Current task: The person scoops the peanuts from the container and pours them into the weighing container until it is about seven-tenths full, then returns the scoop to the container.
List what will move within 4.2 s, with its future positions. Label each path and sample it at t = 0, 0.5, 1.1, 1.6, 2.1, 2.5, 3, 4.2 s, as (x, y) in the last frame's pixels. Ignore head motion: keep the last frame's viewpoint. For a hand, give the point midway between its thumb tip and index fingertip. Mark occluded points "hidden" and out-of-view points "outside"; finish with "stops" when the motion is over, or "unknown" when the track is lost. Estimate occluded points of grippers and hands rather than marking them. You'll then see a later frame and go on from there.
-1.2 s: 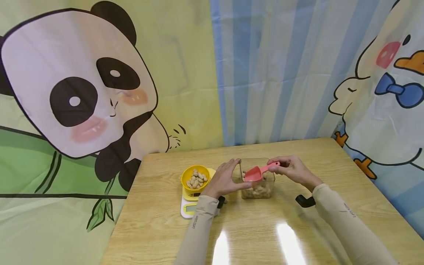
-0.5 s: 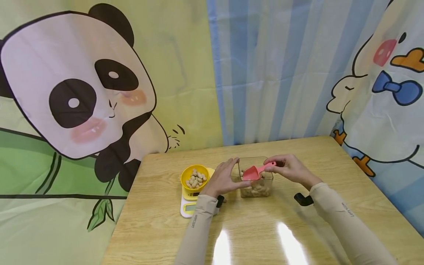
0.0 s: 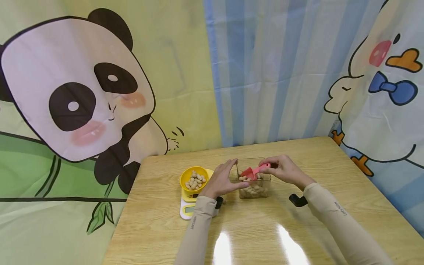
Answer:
pink plastic scoop: (252, 172) (252, 172) (255, 172) (257, 169) (259, 166) (259, 164) (255, 160) (223, 154)
scoopful of peanuts: (244, 178) (245, 178) (245, 177) (245, 173) (246, 171) (247, 168) (242, 163) (211, 158)
right hand: (259, 169) (263, 167) (270, 169) (273, 166) (275, 164) (275, 161) (271, 156) (237, 149)

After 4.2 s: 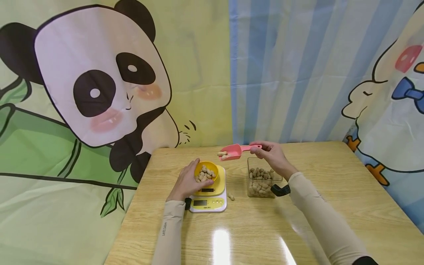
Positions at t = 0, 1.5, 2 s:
pink plastic scoop: (236, 151) (239, 161) (262, 161)
right hand: (250, 148) (250, 157) (278, 160)

